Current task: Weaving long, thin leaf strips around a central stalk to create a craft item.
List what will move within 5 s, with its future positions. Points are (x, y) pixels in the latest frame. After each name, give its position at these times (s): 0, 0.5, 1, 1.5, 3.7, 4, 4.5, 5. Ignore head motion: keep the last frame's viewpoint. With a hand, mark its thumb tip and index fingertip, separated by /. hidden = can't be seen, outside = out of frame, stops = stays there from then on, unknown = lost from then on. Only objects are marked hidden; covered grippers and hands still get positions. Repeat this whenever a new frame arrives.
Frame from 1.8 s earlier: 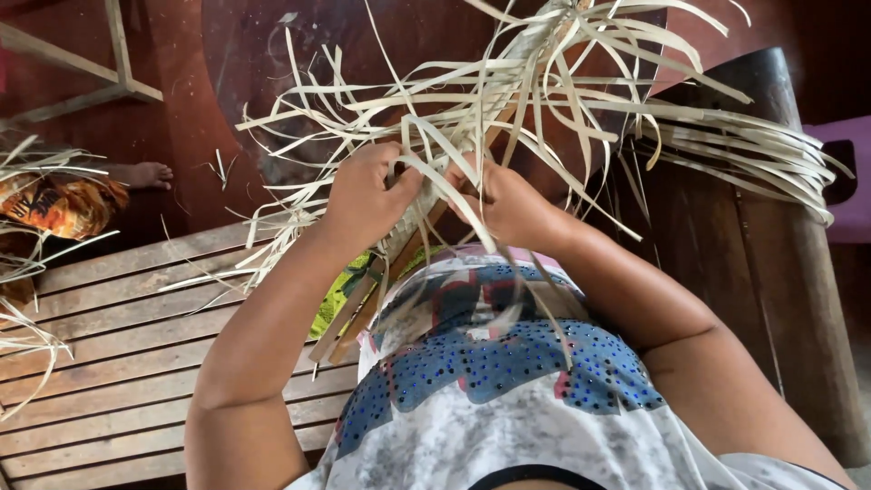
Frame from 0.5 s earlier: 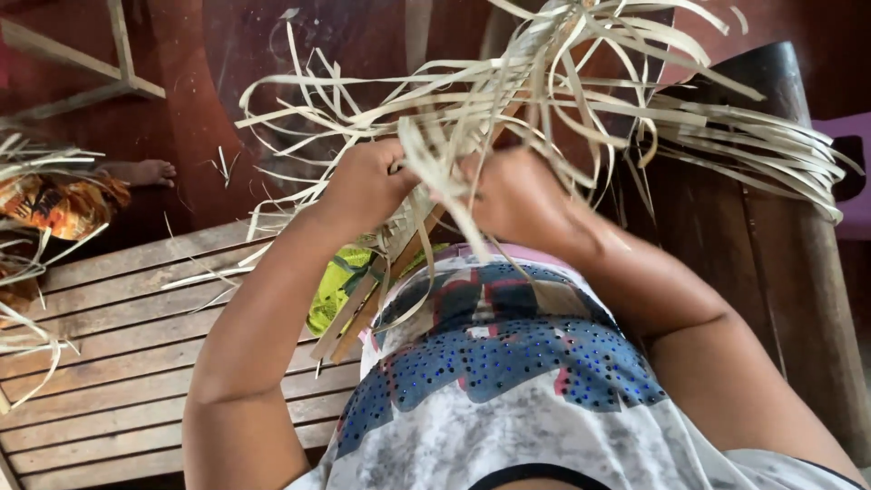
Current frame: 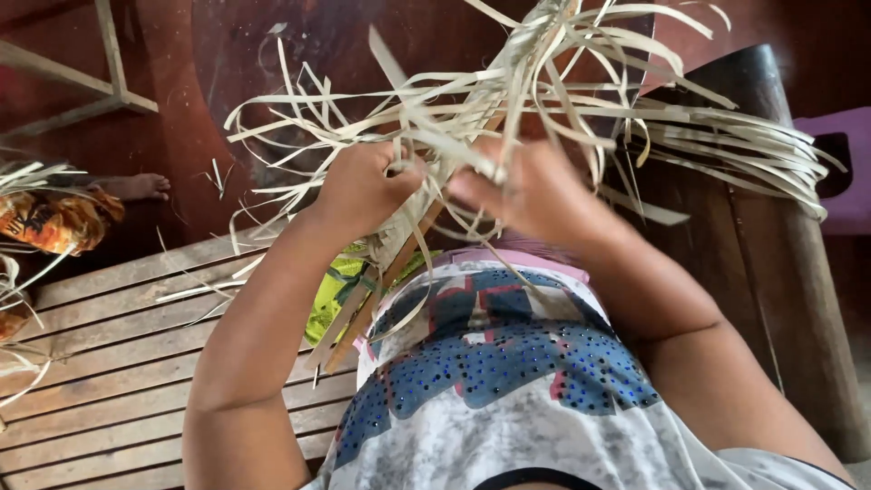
woven leaf-strip craft on a wooden stalk: (460, 152) (459, 149) (457, 156) (460, 153) (448, 165) (438, 168) (433, 170) (414, 169)
left hand: (422, 169)/(405, 186) (412, 177)/(404, 184) (424, 174)/(421, 179) (426, 171)/(430, 164) (346, 194)/(328, 209) (384, 226)/(374, 173) (398, 185)/(386, 131) (318, 186)/(360, 125)
right hand: (454, 219)/(463, 207) (445, 172)/(458, 172) (450, 84)/(469, 78) (463, 190)/(476, 180) (484, 236)/(492, 240) (463, 150)/(460, 159) (420, 147)/(429, 139) (438, 63)/(468, 116)

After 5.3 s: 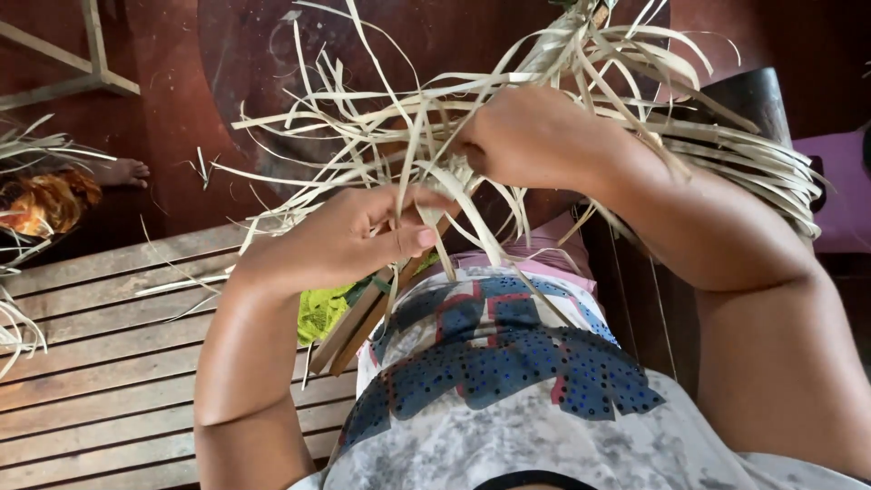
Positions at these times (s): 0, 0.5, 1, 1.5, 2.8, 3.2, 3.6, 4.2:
woven leaf-strip craft on a wooden stalk: (463, 166) (463, 165) (468, 165) (470, 161) (471, 152) (466, 152) (463, 153) (468, 147)
left hand: (429, 241)/(450, 212) (432, 209)/(436, 211) (439, 188)/(431, 199) (453, 195)/(434, 209) (383, 203)/(393, 196) (395, 192)/(395, 192) (402, 197)/(406, 196) (405, 189)/(403, 189)
right hand: (467, 153)/(493, 174) (465, 168)/(467, 162) (457, 176)/(477, 158) (457, 157)/(490, 165) (492, 183)/(488, 170) (410, 176)/(410, 158) (417, 163)/(411, 154) (416, 204)/(410, 203)

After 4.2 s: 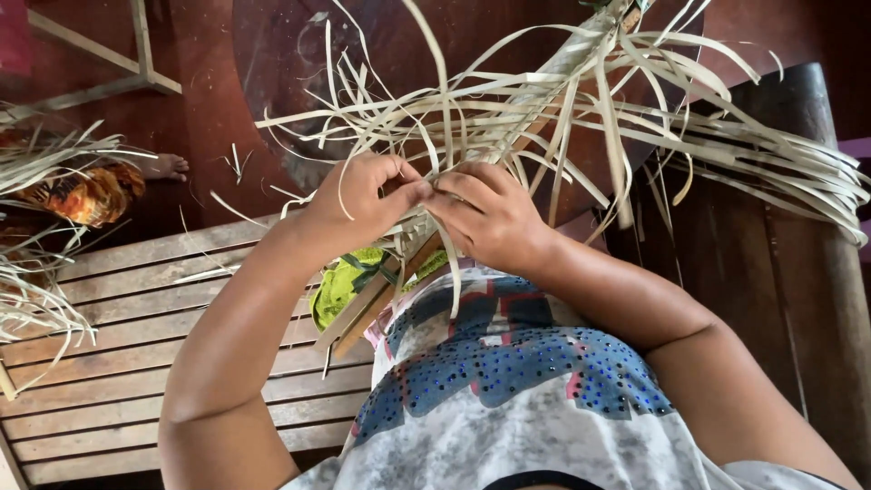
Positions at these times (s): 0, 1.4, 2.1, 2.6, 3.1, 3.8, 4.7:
left hand: (421, 188)/(420, 188) (429, 187)/(420, 183) (430, 174)/(419, 188) (427, 173)/(415, 184) (436, 181)/(415, 199) (434, 180)/(435, 178) (442, 180)/(429, 189)
right hand: (430, 203)/(425, 202) (443, 160)/(458, 182) (445, 229)/(450, 236) (453, 226)/(464, 202) (449, 205)/(469, 222) (466, 149)/(478, 157) (456, 174)/(489, 178)

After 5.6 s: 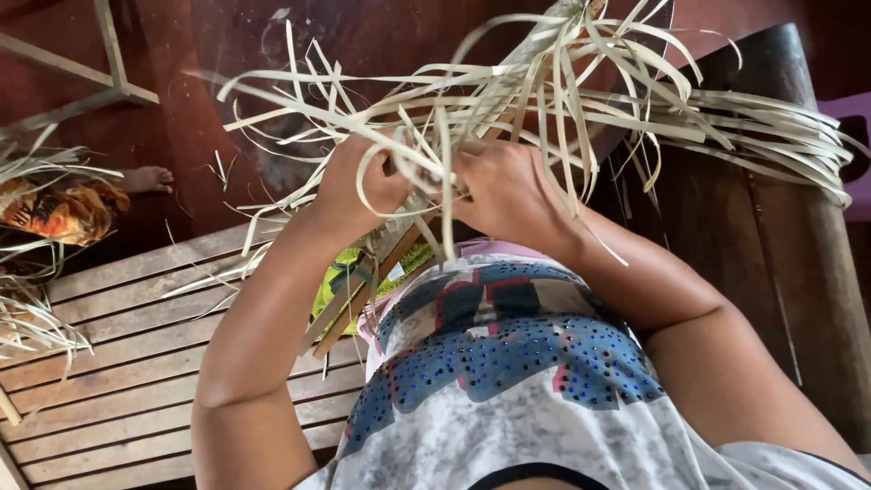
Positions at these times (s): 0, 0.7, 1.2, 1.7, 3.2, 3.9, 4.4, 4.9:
left hand: (417, 161)/(388, 181) (430, 170)/(417, 181) (432, 161)/(414, 179) (432, 154)/(409, 173) (448, 159)/(425, 170) (436, 107)/(438, 125) unknown
right hand: (441, 190)/(465, 180) (444, 134)/(470, 162) (440, 165)/(475, 175) (471, 196)/(491, 186) (466, 142)/(487, 130) (447, 224)/(431, 181) (553, 295)/(530, 297) (692, 145)/(673, 116)

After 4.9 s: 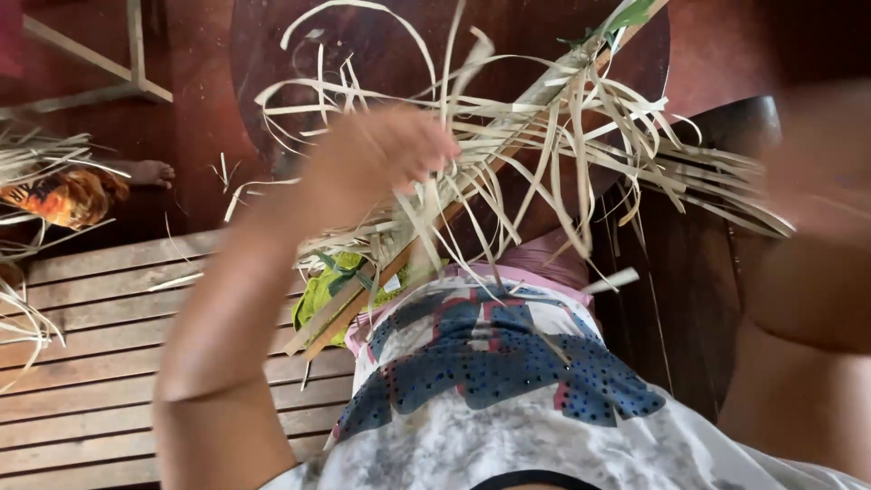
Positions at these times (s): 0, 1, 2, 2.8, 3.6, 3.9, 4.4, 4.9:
woven leaf-strip craft on a wooden stalk: (471, 169) (462, 171) (458, 170) (444, 175) stops
left hand: (423, 146)/(447, 155) (413, 80)/(383, 68) (433, 189)/(449, 193) (384, 195)/(394, 196) (382, 207)/(378, 201) (383, 213)/(381, 201) (384, 218)/(374, 220) (389, 219)/(368, 226)
right hand: (680, 183)/(665, 155) (461, 164)/(490, 160) (454, 182)/(467, 156) (417, 173)/(409, 174) (396, 203)/(411, 192) (399, 199)/(403, 189) (403, 202)/(393, 211) (416, 196)/(395, 212)

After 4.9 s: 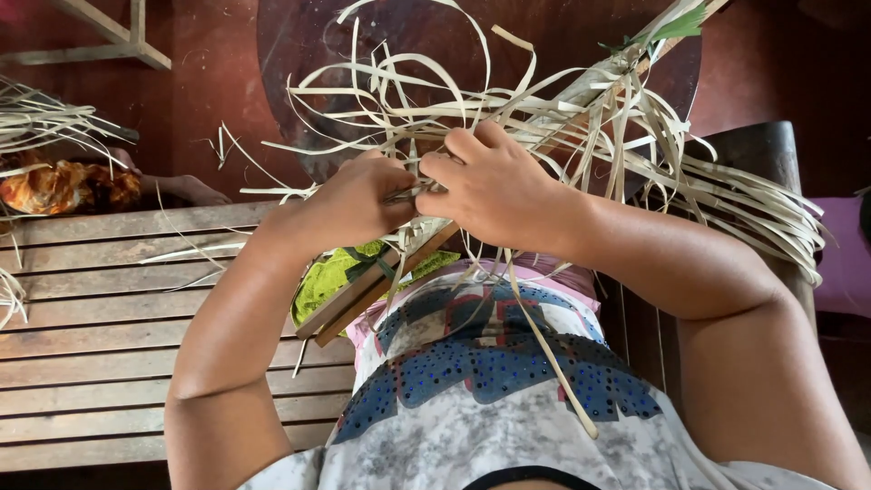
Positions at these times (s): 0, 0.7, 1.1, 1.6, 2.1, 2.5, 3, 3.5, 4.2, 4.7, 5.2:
woven leaf-strip craft on a wooden stalk: (490, 166) (493, 166) (493, 164) (509, 155) (513, 155) (517, 143) (514, 135) (529, 129) (513, 39) (509, 41) (502, 60)
left hand: (420, 209)/(397, 213) (433, 183)/(432, 185) (439, 183)/(429, 202) (460, 182)/(459, 174) (479, 153)/(500, 106) (467, 179)/(472, 157) (436, 181)/(428, 161) (433, 166)/(430, 166) (448, 94)/(445, 88) (444, 94)/(445, 88) (450, 95)/(443, 97)
right hand: (456, 187)/(434, 201) (445, 179)/(445, 165) (496, 137)/(488, 142) (512, 168)/(511, 158) (491, 174)/(498, 164) (521, 190)/(517, 178) (524, 207)/(526, 205) (516, 179)/(507, 172) (561, 87)/(554, 73) (541, 69)/(533, 79) (457, 68)/(469, 74)

